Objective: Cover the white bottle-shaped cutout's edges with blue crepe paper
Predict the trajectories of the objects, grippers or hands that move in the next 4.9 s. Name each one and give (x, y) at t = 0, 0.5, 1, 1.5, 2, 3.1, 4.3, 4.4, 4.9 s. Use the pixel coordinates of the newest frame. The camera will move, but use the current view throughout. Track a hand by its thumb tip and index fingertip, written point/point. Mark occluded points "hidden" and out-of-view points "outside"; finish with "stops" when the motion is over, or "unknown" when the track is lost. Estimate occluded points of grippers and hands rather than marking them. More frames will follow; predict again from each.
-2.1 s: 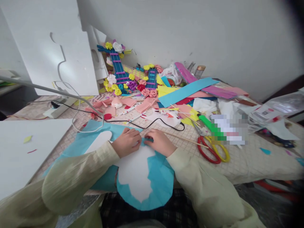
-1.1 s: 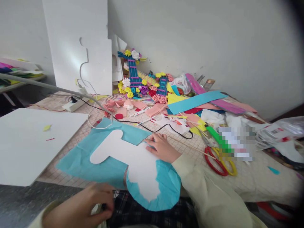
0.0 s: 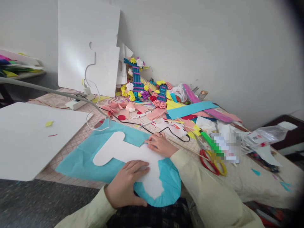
white hot glue gun: (176, 125) (176, 125) (176, 125) (176, 125) (176, 125) (176, 125) (202, 127) (200, 127) (188, 133)
thin wooden stick: (180, 145) (179, 145) (179, 145) (179, 146) (179, 145) (190, 143) hidden hidden hidden
white bottle-shaped cutout with blue crepe paper: (138, 160) (138, 159) (138, 159) (138, 159) (138, 160) (138, 159) (146, 154) stops
left hand: (147, 207)/(151, 171) (148, 207)/(151, 170) (147, 206)/(151, 171) (148, 209)/(151, 170) (148, 210)/(151, 170) (148, 210)/(152, 170) (154, 138)/(153, 138) (154, 138)/(152, 139) (150, 139)/(150, 140)
right hand: (148, 147)/(144, 144) (148, 146)/(143, 143) (148, 147)/(142, 145) (150, 143)/(144, 143) (148, 149)/(143, 144) (174, 129)/(173, 135) (204, 120)/(202, 122) (200, 121)/(197, 121) (181, 135)/(180, 133)

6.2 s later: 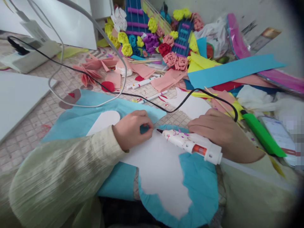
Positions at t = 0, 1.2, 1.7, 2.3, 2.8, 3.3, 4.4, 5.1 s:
white hot glue gun: (191, 144) hidden (190, 145) (246, 101) (208, 92) (204, 98) stops
thin wooden stick: hidden hidden hidden hidden hidden (229, 147) (181, 118) (183, 118)
left hand: (150, 129)/(153, 131) (150, 131)/(152, 133) (150, 131)/(151, 133) (150, 131)/(151, 133) (149, 134)/(148, 135) (151, 134)/(148, 135) (150, 140)/(149, 137) (150, 140)/(155, 131)

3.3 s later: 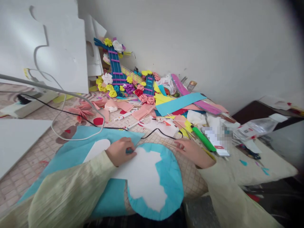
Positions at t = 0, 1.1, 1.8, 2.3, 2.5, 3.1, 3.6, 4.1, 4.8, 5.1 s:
thin wooden stick: (184, 151) (154, 137) (154, 137) (155, 137) (156, 137) (156, 139) (157, 140) (158, 143) stops
left hand: (135, 152)/(133, 153) (135, 156)/(134, 155) (135, 156)/(138, 149) stops
right hand: (177, 146)/(174, 144) (153, 138)/(150, 140) (153, 137)/(149, 140) (155, 138)/(150, 141) (157, 138)/(150, 141) (155, 140)/(151, 142) (157, 141)/(152, 144) (159, 144)/(153, 146) stops

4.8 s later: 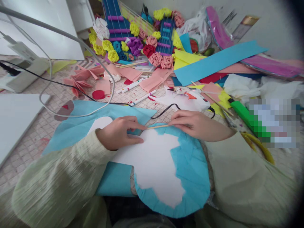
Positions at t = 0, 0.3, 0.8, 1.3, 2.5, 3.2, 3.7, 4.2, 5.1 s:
thin wooden stick: (175, 124) (175, 124) (175, 128) (176, 132) (197, 184) (178, 131) (174, 128) (176, 125) (242, 135)
left hand: (142, 140)/(146, 130) (143, 140)/(147, 130) (142, 139)/(147, 132) (143, 140)/(145, 122) (143, 138)/(146, 128) (153, 148)/(157, 136) (151, 134)/(147, 135) (145, 128)/(143, 131) (128, 100)/(130, 109)
right hand: (177, 125)/(167, 127) (177, 126)/(167, 128) (178, 127)/(168, 131) (178, 132)/(168, 134) (204, 154)/(198, 170) (184, 131)/(173, 132) (179, 128)/(169, 128) (181, 125)/(172, 126) (241, 135)/(234, 125)

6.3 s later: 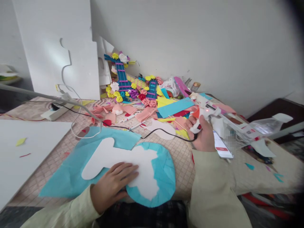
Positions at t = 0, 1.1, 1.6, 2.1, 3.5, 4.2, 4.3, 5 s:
white hot glue gun: (203, 113) (177, 124) (171, 133) (169, 147) (164, 154) (166, 117) (165, 119) (164, 122)
left hand: (129, 195)/(140, 174) (145, 146)/(146, 146) (143, 146)/(144, 146) (143, 143)/(143, 144) (143, 143)/(144, 144) (138, 150)/(146, 151) (138, 150)/(146, 151) (139, 147)/(148, 149)
right hand: (199, 116)/(193, 120) (171, 128)/(171, 129) (168, 137)/(165, 132) (168, 150)/(165, 147) (165, 155)/(166, 154) (163, 121)/(164, 122) (161, 121)/(162, 123) (199, 139)/(202, 144)

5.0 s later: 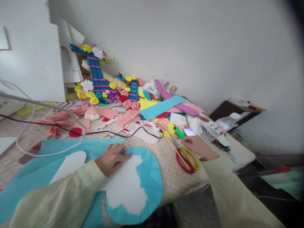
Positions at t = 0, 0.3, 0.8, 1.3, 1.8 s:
red and yellow scissors: (184, 155) (184, 155) (199, 158) (201, 143) (180, 158)
left hand: (122, 158)/(133, 158) (122, 158)/(134, 155) (128, 160)/(128, 155) (129, 160)/(129, 155) (130, 157)/(130, 154)
right hand: (182, 140)/(184, 144) (187, 160)/(190, 162) (198, 163)/(201, 163) (203, 147)/(205, 143) (184, 174)/(180, 168)

